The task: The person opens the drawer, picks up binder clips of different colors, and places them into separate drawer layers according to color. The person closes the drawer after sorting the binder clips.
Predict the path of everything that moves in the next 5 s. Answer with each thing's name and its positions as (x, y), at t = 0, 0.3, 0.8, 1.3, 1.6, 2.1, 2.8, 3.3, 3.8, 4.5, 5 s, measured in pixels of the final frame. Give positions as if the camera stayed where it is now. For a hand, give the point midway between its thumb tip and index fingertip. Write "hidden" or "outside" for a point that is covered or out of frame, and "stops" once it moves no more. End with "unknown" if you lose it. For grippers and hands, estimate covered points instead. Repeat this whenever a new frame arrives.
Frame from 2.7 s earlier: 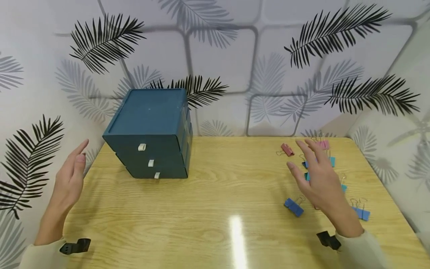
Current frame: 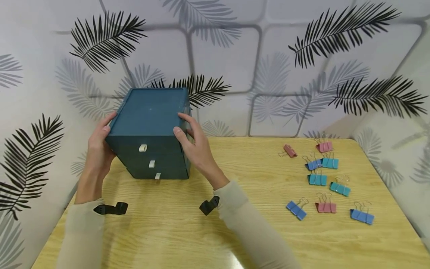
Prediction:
blue three-drawer storage box: (153, 134) (154, 134) (174, 135) (189, 135) (203, 135) (218, 136) (234, 136) stops
blue top drawer with white tab: (144, 146) (148, 146) (169, 147) (187, 147) (201, 148) (218, 148) (234, 148) stops
left hand: (122, 119) (126, 120) (145, 121) (161, 121) (173, 121) (189, 122) (203, 123) stops
right hand: (181, 123) (185, 123) (204, 124) (222, 123) (235, 125) (251, 125) (267, 124) (269, 124) (272, 128) (251, 145) (237, 150)

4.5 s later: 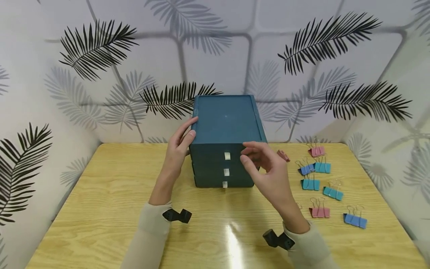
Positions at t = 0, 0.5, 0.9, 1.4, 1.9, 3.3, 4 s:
blue top drawer with white tab: (227, 154) (227, 154) (227, 154) (228, 165) (229, 182) (230, 193) (230, 193)
right hand: (243, 150) (229, 156) (228, 158) (228, 171) (230, 189) (271, 199) (313, 193)

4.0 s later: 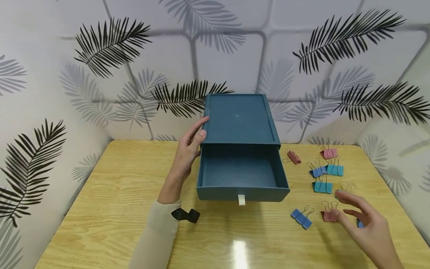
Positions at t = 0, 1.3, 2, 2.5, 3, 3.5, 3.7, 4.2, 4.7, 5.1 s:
pink binder clip: (331, 216) (331, 218) (333, 213) (331, 207) (328, 202) (321, 195) (317, 194) (294, 186) (260, 177) (240, 173)
right hand: (326, 196) (321, 211) (325, 206) (325, 201) (324, 197) (320, 192) (317, 192) (295, 186) (266, 176) (246, 170)

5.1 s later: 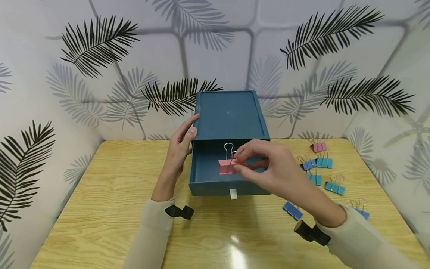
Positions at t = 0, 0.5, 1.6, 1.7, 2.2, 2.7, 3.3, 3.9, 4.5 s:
pink binder clip: (230, 167) (214, 167) (204, 176) (204, 176) (205, 180) stops
right hand: (236, 165) (220, 164) (210, 171) (211, 170) (211, 170) (218, 165) (239, 167) (275, 155) (282, 146)

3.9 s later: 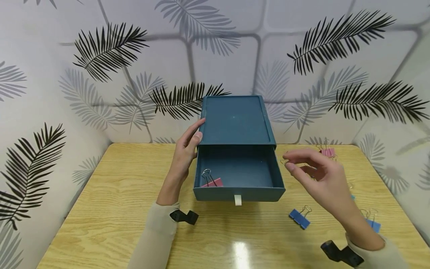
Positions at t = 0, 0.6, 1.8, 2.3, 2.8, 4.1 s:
pink binder clip: (291, 157) (291, 157) (291, 157) (291, 157) (291, 158) (301, 155)
right hand: (281, 161) (289, 152) (282, 151) (284, 156) (283, 156) (292, 152)

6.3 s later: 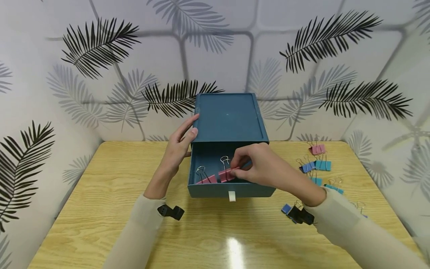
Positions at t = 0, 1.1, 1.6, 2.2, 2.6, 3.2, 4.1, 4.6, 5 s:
right hand: (232, 170) (239, 162) (265, 159) (303, 152) (316, 145) (315, 139) (310, 143) stops

